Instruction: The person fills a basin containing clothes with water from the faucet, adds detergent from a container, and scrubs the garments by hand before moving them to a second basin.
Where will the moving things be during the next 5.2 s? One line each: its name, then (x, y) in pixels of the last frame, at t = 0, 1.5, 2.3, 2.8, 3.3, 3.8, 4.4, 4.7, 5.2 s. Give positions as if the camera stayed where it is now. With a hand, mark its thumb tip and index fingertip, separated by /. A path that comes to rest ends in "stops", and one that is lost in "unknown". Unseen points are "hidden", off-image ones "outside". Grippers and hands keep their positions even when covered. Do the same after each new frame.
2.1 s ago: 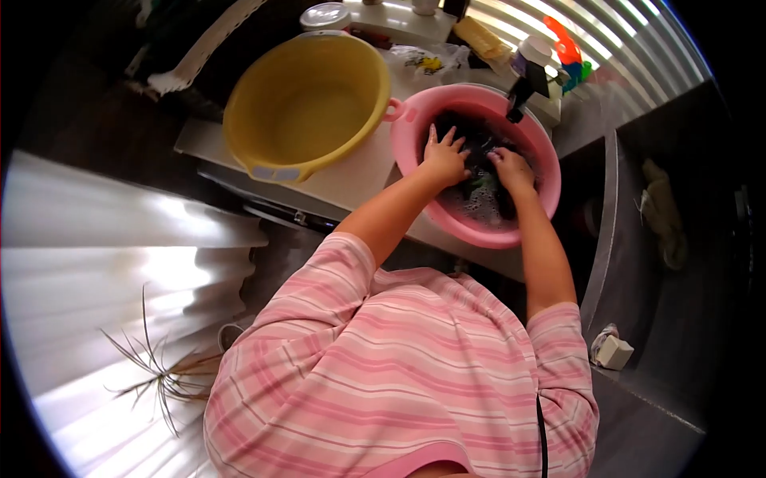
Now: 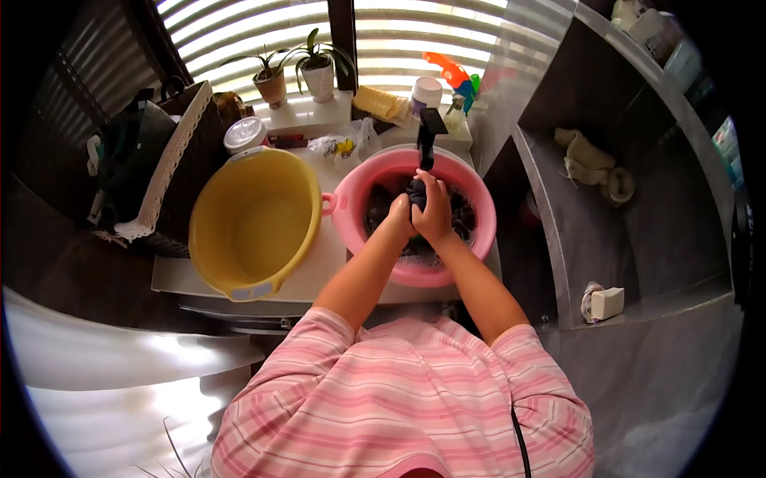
dark grey garment: (416, 192) (422, 213) (262, 242) (269, 241) stops
green garment with black trim: (423, 223) (423, 223) (423, 223) (423, 223) (429, 206) (437, 186) (432, 185) (429, 215) (424, 195)
left hand: (415, 187)/(425, 186) (423, 189)/(428, 192) (250, 237)/(239, 231) (341, 173)/(340, 167) (415, 216)/(414, 207) (411, 188)/(411, 175) (375, 167)/(379, 164) (395, 220)/(387, 205) (393, 183)/(406, 189)
right hand: (415, 198)/(416, 185) (430, 191)/(433, 192) (272, 238)/(272, 225) (352, 194)/(352, 182) (435, 206)/(436, 201) (441, 166)/(437, 163) (475, 152)/(472, 146) (443, 235)/(440, 203) (452, 194)/(445, 178)

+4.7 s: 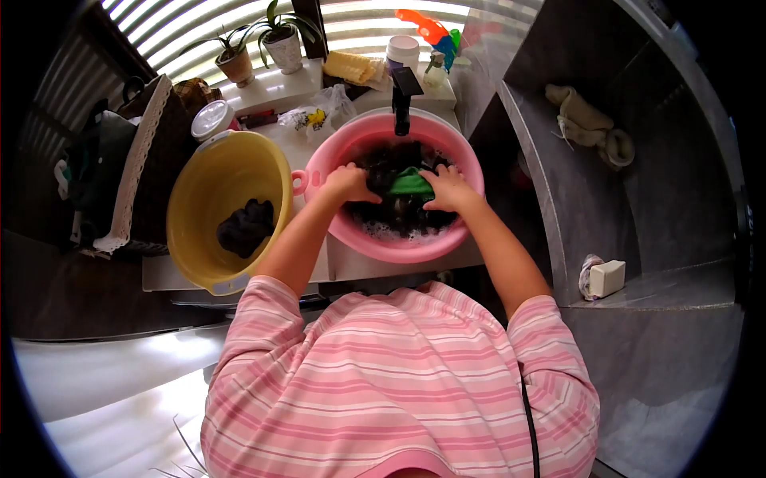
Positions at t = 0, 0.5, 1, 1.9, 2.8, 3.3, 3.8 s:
green garment with black trim: (408, 184) (399, 165) (382, 175) (395, 178) (365, 176) (375, 176) (397, 170)
left hand: (373, 192)/(364, 176) (366, 152)/(382, 158) (379, 158)/(393, 163) (378, 192)/(365, 170) (357, 153)/(376, 156) (357, 154)/(373, 155) (370, 169)/(368, 151)
right hand: (426, 204)/(421, 169) (432, 161)/(422, 144) (383, 175)/(394, 165) (415, 187)/(409, 165) (349, 183)/(366, 164) (354, 155)/(368, 155) (408, 168)/(423, 153)

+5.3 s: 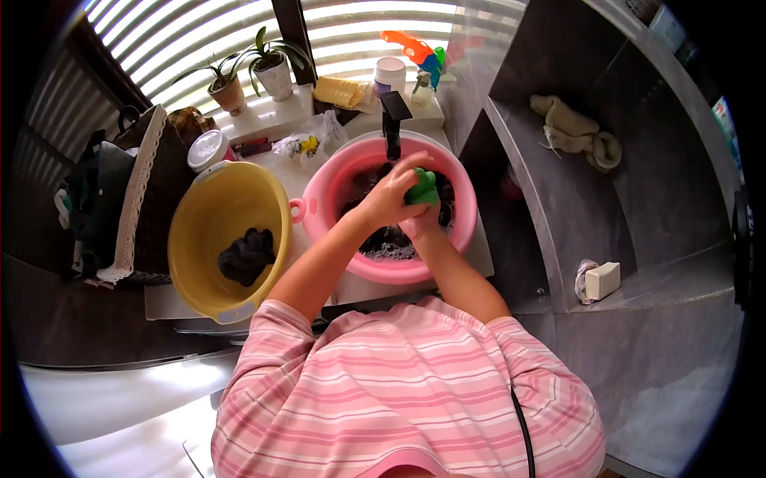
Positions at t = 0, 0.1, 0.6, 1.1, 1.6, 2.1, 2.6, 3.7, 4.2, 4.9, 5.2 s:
green garment with black trim: (420, 189) (420, 192) (405, 197) (390, 184) (385, 198) (406, 215) (407, 218) (384, 200) (390, 191) (247, 218) (235, 256)
left hand: (425, 203)/(422, 181) (424, 214)/(420, 189) (407, 226)/(405, 208) (372, 168)/(378, 176) (386, 181)/(393, 189) (395, 223)/(413, 188) (387, 235)/(393, 233) (377, 181)/(380, 184) (374, 178)/(373, 178) (230, 234)/(220, 216) (227, 281)/(226, 255)
right hand: (428, 178)/(413, 168) (428, 179)/(415, 172) (412, 182)/(395, 182) (391, 173)/(396, 168) (375, 200)/(379, 182) (397, 182)/(392, 192) (383, 193)/(379, 203) (390, 202)/(395, 199) (404, 174)/(405, 177) (265, 195)/(275, 194) (239, 246)/(240, 234)

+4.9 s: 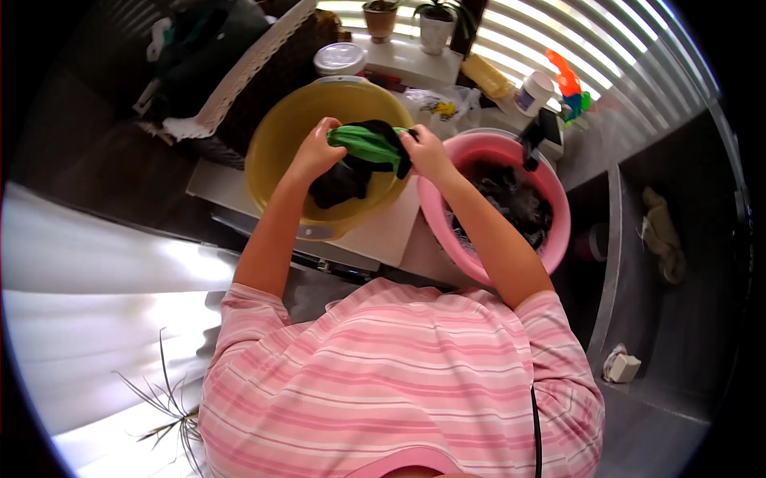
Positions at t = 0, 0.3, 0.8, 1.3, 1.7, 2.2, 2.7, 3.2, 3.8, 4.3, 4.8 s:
green garment with black trim: (369, 145) (327, 174) stops
black patterned garment: hidden hidden hidden (506, 193) (491, 213) (496, 208) (493, 190) (487, 199) (495, 193) (495, 185) (489, 197)
left hand: (346, 150)/(342, 128) (306, 193)/(319, 168) (451, 172)/(457, 161) (508, 191)/(505, 187) (501, 169)/(500, 168) (480, 175)/(477, 177) (485, 173)/(496, 184) (475, 175)/(472, 171) (485, 177)/(493, 181) (483, 174)/(496, 177) (469, 179)/(465, 169)
right hand: (403, 133)/(409, 137) (340, 166)/(346, 155) (469, 172)/(478, 155) (496, 200)/(511, 184) (514, 211)/(513, 203) (535, 207)/(534, 200) (490, 182)/(497, 184) (509, 197)/(518, 196) (516, 177)/(514, 179) (494, 173)/(499, 176) (504, 204)/(523, 200)

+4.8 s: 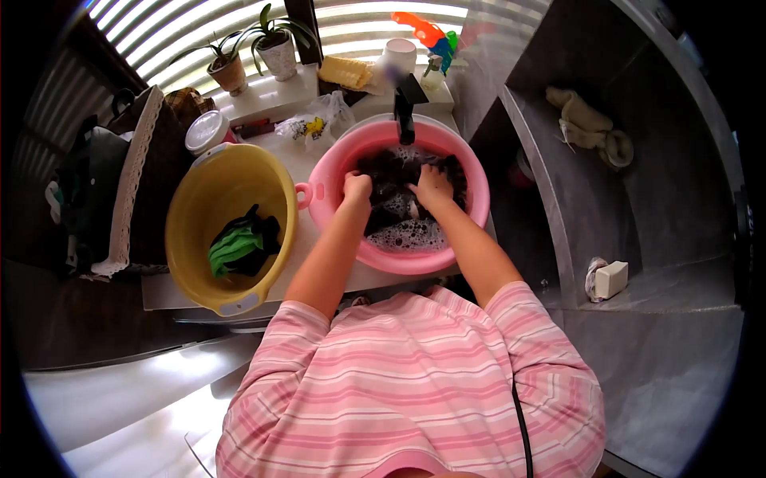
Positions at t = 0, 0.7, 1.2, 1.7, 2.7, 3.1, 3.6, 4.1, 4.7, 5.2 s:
black patterned garment: (393, 185) (403, 179) (410, 187) (410, 186) (414, 187) (396, 210) (405, 176) (406, 203) (286, 200) (224, 268)
left hand: (365, 178)/(360, 171) (392, 161)/(406, 158) (424, 203)/(433, 196) (423, 189)/(413, 185) (411, 187)/(421, 182) (407, 208)/(398, 201) (399, 165)/(395, 159) (401, 191)/(399, 185) (294, 206)/(289, 178) (227, 265)/(224, 243)
right hand: (408, 184)/(425, 170) (417, 148)/(410, 154) (389, 149)/(388, 145) (407, 129)/(403, 151) (414, 156)/(407, 160) (407, 193)/(385, 175) (405, 169)/(412, 164) (393, 211)/(402, 212) (313, 202)/(305, 173) (245, 248)/(231, 244)

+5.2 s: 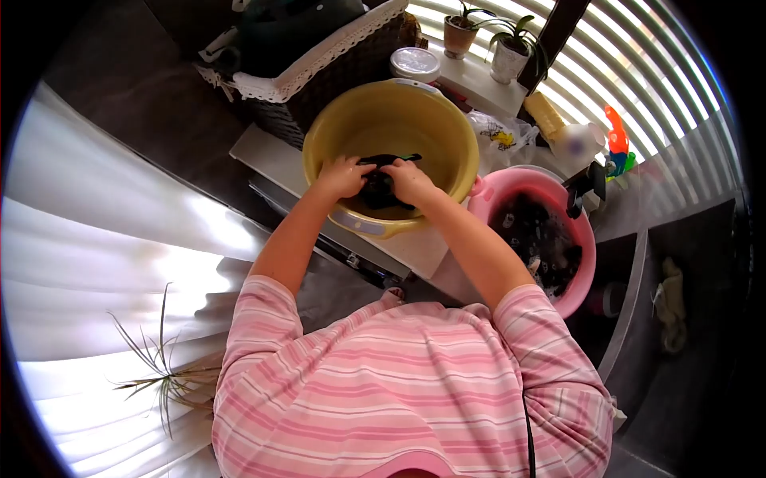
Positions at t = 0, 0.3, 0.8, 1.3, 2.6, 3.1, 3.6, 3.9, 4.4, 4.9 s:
black patterned garment: (378, 185) (415, 189) stops
black garment with pale label: hidden hidden (520, 273) (538, 245) (538, 252) (542, 236) (539, 220) (541, 243) (538, 230) (540, 231)
left hand: (362, 182)/(374, 162) (426, 168)/(431, 152) (500, 275)/(519, 261) (541, 217)/(541, 214) (539, 234)/(534, 231) (540, 211)/(539, 218) (538, 209)/(546, 224) (540, 235)/(531, 220) (529, 214)/(534, 219) (542, 222)/(549, 230)
right hand: (393, 182)/(382, 169) (441, 184)/(435, 167) (527, 283)/(533, 266) (552, 260)/(558, 254) (549, 267)/(554, 263) (556, 241)/(565, 238) (541, 214)/(541, 220) (556, 240)/(561, 249) (557, 241)/(557, 230) (550, 225)/(550, 226)

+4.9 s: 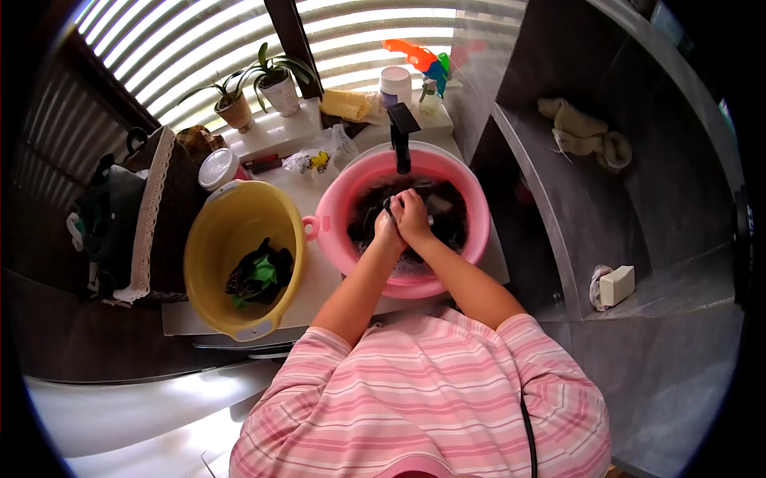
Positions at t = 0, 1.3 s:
right hand: (392, 197)/(395, 196) (386, 215)/(390, 199)

